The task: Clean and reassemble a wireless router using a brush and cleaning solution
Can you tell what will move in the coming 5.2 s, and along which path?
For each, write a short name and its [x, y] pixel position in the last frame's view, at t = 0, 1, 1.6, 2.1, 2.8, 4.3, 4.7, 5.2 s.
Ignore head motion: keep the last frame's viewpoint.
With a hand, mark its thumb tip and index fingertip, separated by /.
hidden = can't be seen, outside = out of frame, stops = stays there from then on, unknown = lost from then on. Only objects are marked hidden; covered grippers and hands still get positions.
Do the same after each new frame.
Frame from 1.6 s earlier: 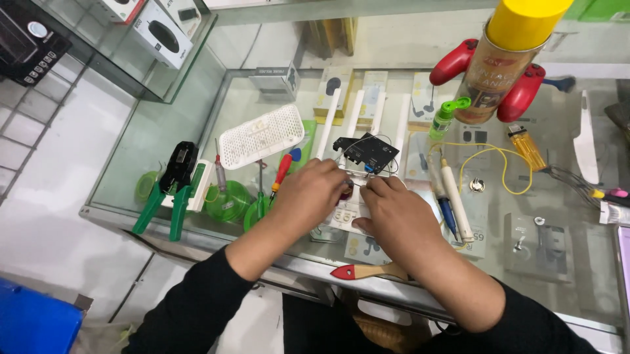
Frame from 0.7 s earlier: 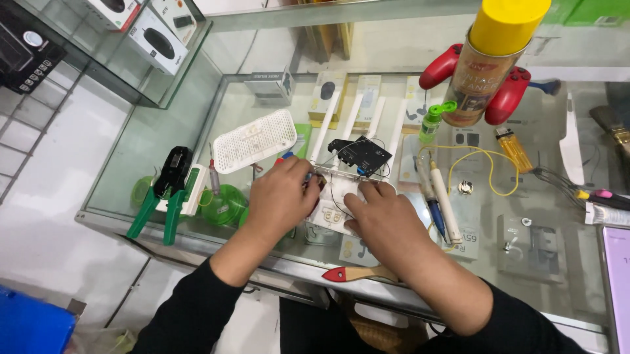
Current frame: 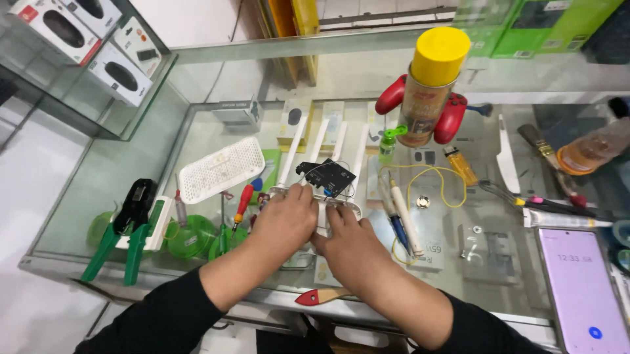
maroon patterned cloth: hidden hidden hidden [284, 223] hidden [290, 239] [271, 230] [266, 225]
white router base with four antennas: [321, 214] [310, 219] [312, 221] [309, 227] [316, 226] [311, 226] [306, 221] [301, 224]
left hand: [306, 213]/[306, 209] [282, 211]/[280, 206] [294, 204]/[291, 199] [286, 205]/[288, 201] [307, 214]/[314, 214] [323, 218]/[327, 212] [330, 219]/[335, 219] [333, 230]/[334, 231]
right hand: [332, 251]/[314, 234] [322, 247]/[315, 221] [322, 248]/[320, 221] [328, 248]/[318, 221] [330, 266]/[342, 191] [337, 269]/[353, 194] [330, 268]/[355, 205] [331, 267]/[355, 212]

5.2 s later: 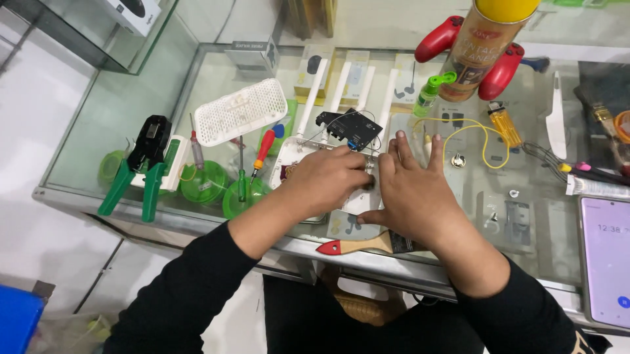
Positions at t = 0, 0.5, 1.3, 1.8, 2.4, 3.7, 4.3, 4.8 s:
maroon patterned cloth: [289, 173] [171, 158] [258, 197] [277, 180] [277, 186] [312, 205] [300, 207] [286, 190]
white router base with four antennas: [327, 175] [328, 179] [325, 172] [332, 171] [329, 174] [337, 178] stops
left hand: [361, 184]/[361, 185] [141, 134]/[114, 106] [323, 198]/[333, 185] [329, 194]/[330, 189] [334, 199]/[335, 192] [348, 193]/[353, 200] [342, 200]/[355, 201] [348, 214]/[362, 215]
right hand: [355, 221]/[386, 167] [360, 224]/[387, 161] [343, 218]/[341, 159] [346, 219]/[341, 167] [345, 222]/[349, 173] [346, 222]/[348, 174] [348, 226]/[351, 176] [355, 231]/[347, 175]

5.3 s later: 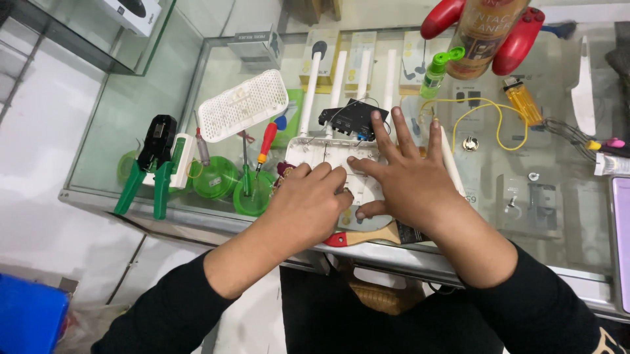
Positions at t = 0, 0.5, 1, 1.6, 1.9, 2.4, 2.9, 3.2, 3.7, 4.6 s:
maroon patterned cloth: [285, 172] [273, 195] [235, 206] [196, 217] [212, 214] [211, 190] [233, 206] [220, 224] [226, 215] [180, 214]
white router base with four antennas: [345, 167] [338, 172] [336, 170] [330, 172] [323, 174] [327, 172] [326, 170] [329, 156] [336, 140] [336, 140]
black circuit board: [353, 119] [353, 119] [353, 119] [353, 119] [353, 119] [353, 119] [353, 119] [353, 119] [353, 119] [339, 92]
left hand: [340, 204]/[341, 201] [291, 177]/[301, 170] [306, 186]/[309, 178] [197, 197]/[198, 186] [223, 198]/[226, 191] [314, 196]/[322, 183] [332, 208]/[331, 206] [224, 204]/[218, 198] [272, 214]/[280, 208] [261, 215]/[267, 213]
right hand: [361, 215]/[352, 163] [357, 219]/[351, 163] [355, 216]/[350, 161] [357, 215]/[351, 162] [358, 216]/[347, 164] [364, 214]/[347, 172] [358, 216]/[350, 171] [365, 192]/[356, 155] [399, 213]/[397, 187] [343, 107]/[337, 63]

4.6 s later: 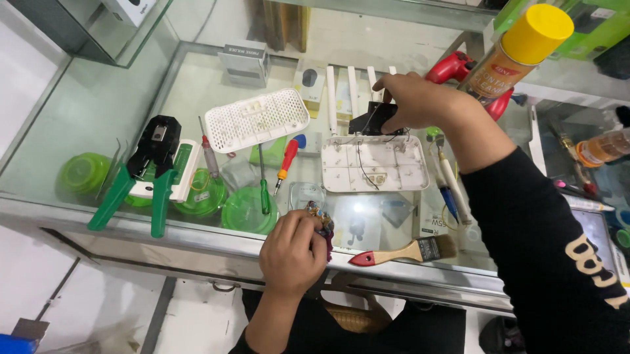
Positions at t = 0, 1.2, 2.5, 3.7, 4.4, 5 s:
maroon patterned cloth: [322, 224] [328, 225] [311, 241] stops
black circuit board: [375, 119] [408, 167] stops
white perforated router cover: [256, 120] [256, 120] [261, 118] [379, 181] [470, 154] [325, 133]
wooden paintbrush with red tip: [407, 252] [407, 252] [407, 252] [407, 252] [414, 247] [268, 253]
left hand: [307, 232]/[316, 230] [315, 225]/[326, 229] [257, 158]/[247, 89] [376, 209]/[374, 167] [406, 275]/[415, 244] [295, 279]/[290, 281]
right hand: [385, 133]/[376, 93] [430, 174]/[413, 157] [410, 202]/[417, 186] [446, 166]/[421, 164] [608, 171]/[543, 145] [405, 128]/[355, 113]

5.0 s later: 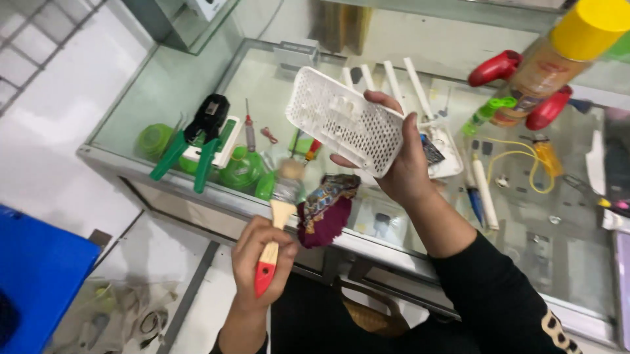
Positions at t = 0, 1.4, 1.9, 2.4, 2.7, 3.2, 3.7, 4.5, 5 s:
white perforated router cover: [346, 121] [321, 162] [327, 164] [322, 169] [322, 173] [321, 175] [320, 173] [321, 180] [323, 182]
wooden paintbrush with red tip: [279, 222] [312, 236] [233, 220] [234, 212] [265, 214] [228, 228] [327, 249] [333, 234] [341, 256]
left hand: [291, 242]/[288, 244] [310, 260]/[318, 232] [241, 219]/[238, 210] [229, 208]/[233, 205] [264, 215]/[268, 209] [219, 231]/[227, 218] [329, 262]/[337, 250] [329, 244]/[344, 240] [343, 264]/[351, 267]
right hand: [411, 114]/[369, 99] [392, 142]/[343, 138] [396, 133]/[348, 135] [386, 142]/[339, 143] [385, 146]/[343, 150] [388, 147]/[340, 149] [390, 142]/[339, 145] [402, 141]/[333, 149] [399, 142]/[333, 152]

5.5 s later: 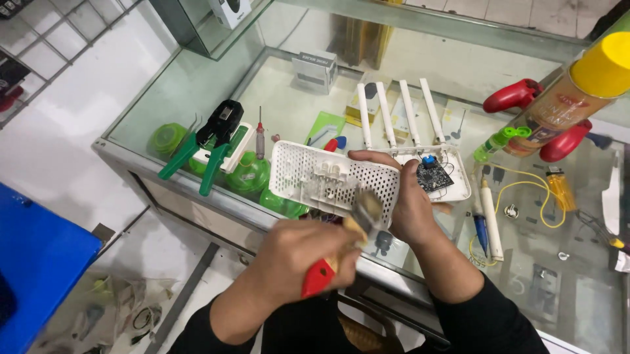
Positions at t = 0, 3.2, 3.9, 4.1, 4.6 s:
white perforated router cover: [335, 185] [476, 248] [418, 245] [422, 253] [444, 279]
wooden paintbrush with red tip: [346, 239] [341, 178] [346, 215] [347, 221] [410, 305]
left hand: [354, 249]/[354, 249] [318, 182]/[330, 173] [375, 248]/[375, 234] [378, 253]/[379, 240] [399, 326]/[411, 276]
right hand: [420, 162]/[352, 160] [545, 311]/[492, 235] [508, 314]/[468, 255] [500, 291]/[441, 240] [514, 279]/[433, 219]

